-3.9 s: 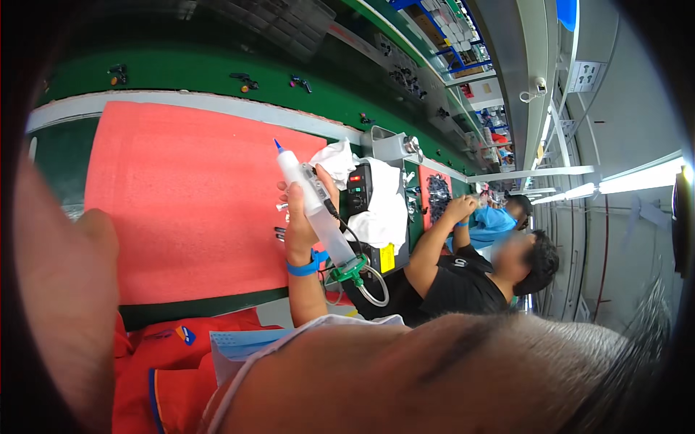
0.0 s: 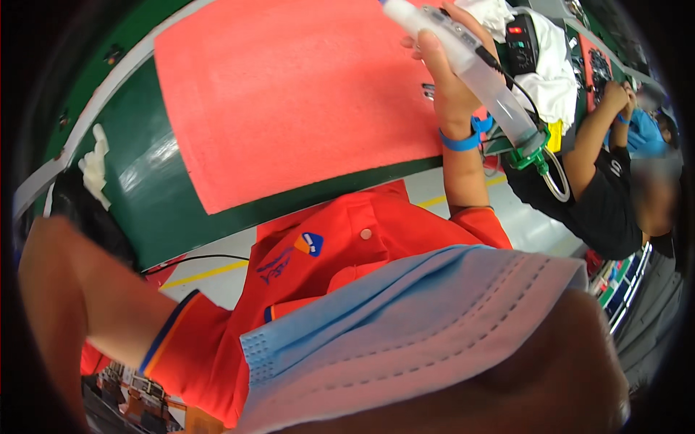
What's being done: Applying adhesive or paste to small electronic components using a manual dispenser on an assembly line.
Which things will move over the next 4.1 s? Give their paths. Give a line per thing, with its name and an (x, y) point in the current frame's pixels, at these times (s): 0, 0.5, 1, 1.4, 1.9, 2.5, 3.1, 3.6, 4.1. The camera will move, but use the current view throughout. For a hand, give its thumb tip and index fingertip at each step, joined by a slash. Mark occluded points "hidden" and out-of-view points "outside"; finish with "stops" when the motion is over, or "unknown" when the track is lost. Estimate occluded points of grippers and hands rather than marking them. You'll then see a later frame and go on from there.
adhesive dispenser syringe with blue tip: (478, 76) (480, 61) (468, 60) (468, 59) (466, 75) (457, 72) (454, 71) (460, 68) (478, 76)
small black earbud assembly: hidden hidden hidden hidden (344, 11) (350, 21) stops
right hand: (419, 36)/(444, 9) (419, 32)/(441, 8) (427, 29)/(455, 4) (422, 28)/(451, 2) (425, 47)/(449, 15) (397, 44)/(417, 19) (392, 44)/(410, 20) (402, 41)/(422, 20) (455, 52)/(490, 25)

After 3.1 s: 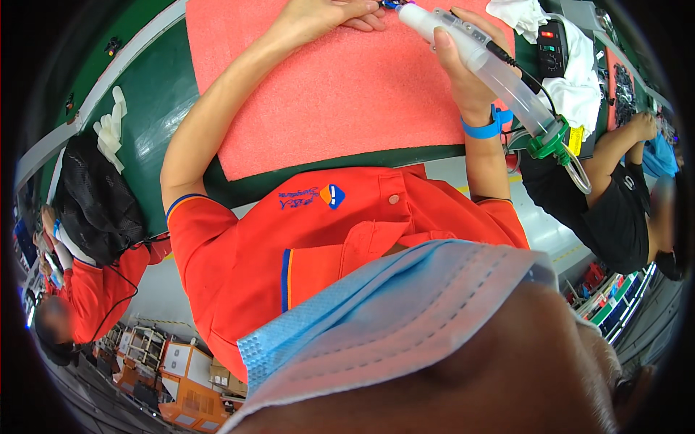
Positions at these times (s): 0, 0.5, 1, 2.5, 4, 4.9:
adhesive dispenser syringe with blue tip: (489, 67) (493, 65) (511, 76) (493, 67) (524, 77) (564, 39)
left hand: (365, 4)/(366, 2) (364, 4)/(366, 3) (362, 5)/(377, 4) (368, 4)/(377, 4) outside outside
right hand: (430, 33)/(450, 13) (439, 32)/(460, 14) (492, 49)/(527, 29) (440, 35)/(461, 16) (487, 31)/(527, 19) outside

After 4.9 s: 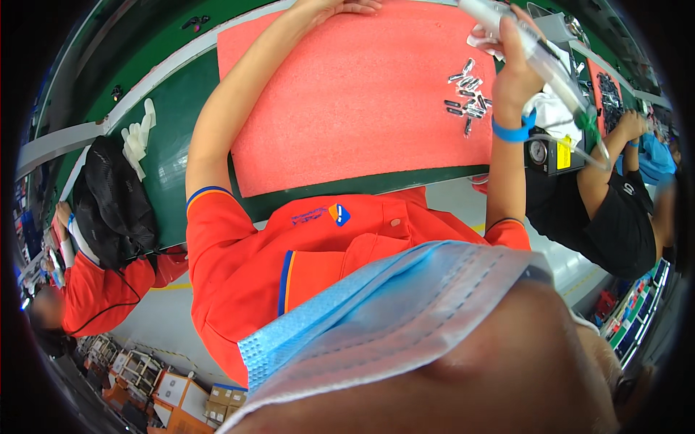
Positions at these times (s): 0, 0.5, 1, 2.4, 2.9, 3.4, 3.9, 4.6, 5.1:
adhesive dispenser syringe with blue tip: (534, 54) (481, 41) (479, 44) (487, 44) (467, 51) (463, 45) (461, 43) (494, 44) (549, 71)
left hand: outside outside outside outside (370, 2)/(380, 5) (370, 3)/(382, 5) (371, 3)/(381, 5) outside outside
right hand: (497, 18)/(502, 7) (428, 13)/outside (413, 16)/outside (441, 15)/outside (418, 24)/(436, 4) (414, 22)/(428, 5) (413, 22)/(424, 5) (448, 15)/outside (535, 37)/(550, 29)

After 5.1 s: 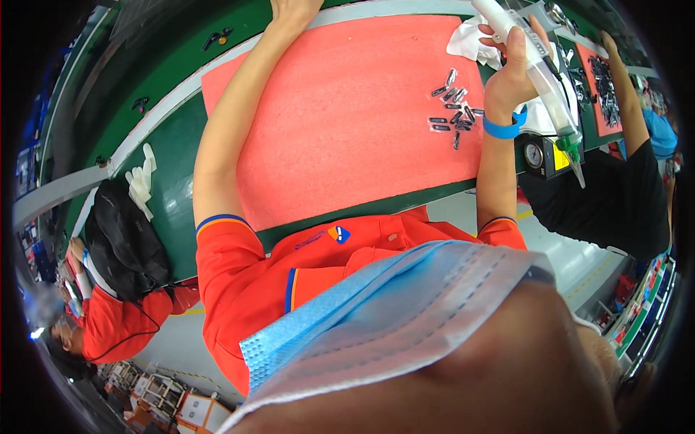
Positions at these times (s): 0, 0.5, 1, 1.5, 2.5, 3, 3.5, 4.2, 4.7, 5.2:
adhesive dispenser syringe with blue tip: (534, 67) (509, 60) (512, 60) (483, 70) (464, 72) stops
small black earbud assembly: hidden hidden (360, 27) (378, 36) hidden hidden hidden hidden hidden hidden
left hand: outside outside (350, 9)/(351, 13) (355, 38)/(354, 39) stops
right hand: (515, 32)/(529, 20) (488, 25)/(511, 13) (475, 30)/(492, 13) (439, 46)/(451, 21) (406, 51)/(417, 32) stops

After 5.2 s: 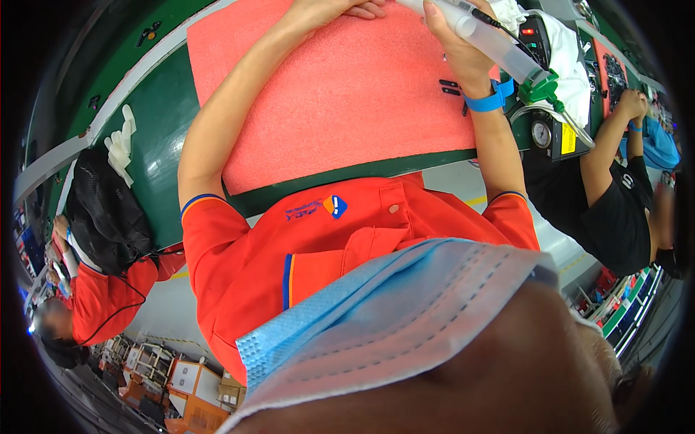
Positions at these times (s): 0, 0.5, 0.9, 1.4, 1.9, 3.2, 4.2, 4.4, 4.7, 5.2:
adhesive dispenser syringe with blue tip: (484, 36) (489, 38) (498, 48) (498, 45) (480, 45) (509, 45) (512, 38) (504, 41) (494, 45) (481, 47)
small black earbud assembly: hidden hidden outside outside (371, 0) hidden hidden hidden hidden hidden
right hand: (423, 9)/outside (426, 12)/outside (446, 11)/outside (444, 15)/outside (420, 16)/outside (474, 8)/outside outside (463, 2)/outside (440, 13)/outside (421, 16)/outside

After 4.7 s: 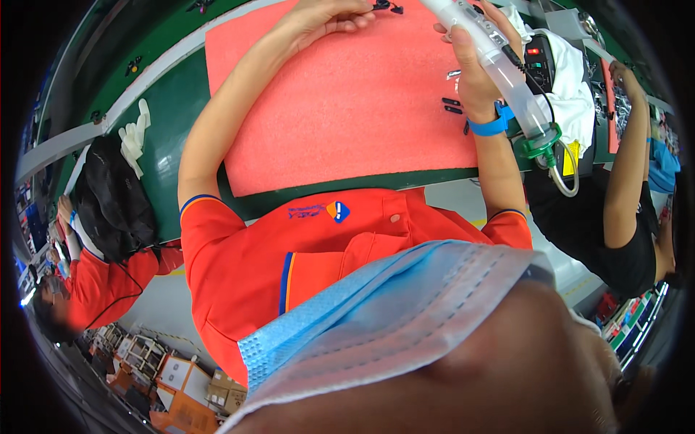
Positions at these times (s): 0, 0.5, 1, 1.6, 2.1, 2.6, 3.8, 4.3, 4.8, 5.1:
adhesive dispenser syringe with blue tip: (498, 65) (486, 67) (480, 65) (484, 61) (488, 59) (489, 65) (489, 63) (518, 65) (482, 72) (478, 68)
small black earbud assembly: (387, 7) hidden hidden hidden hidden hidden hidden (377, 18) stops
left hand: (358, 5)/(362, 10) (373, 10)/(375, 9) (374, 11)/(377, 10) (374, 12)/(376, 9) (375, 13)/(377, 11) (377, 12)/(379, 10) (374, 13)/(377, 11) (368, 3)/outside (371, 7)/(379, 6) (375, 7)/(382, 6)
right hand: (447, 32)/(475, 7) (429, 35)/(449, 15) (424, 36)/(441, 14) (429, 34)/(443, 15) (432, 31)/(449, 15) (430, 32)/(447, 14) (434, 33)/(450, 16) (470, 30)/(499, 10) (429, 39)/(445, 16) (425, 36)/(439, 17)

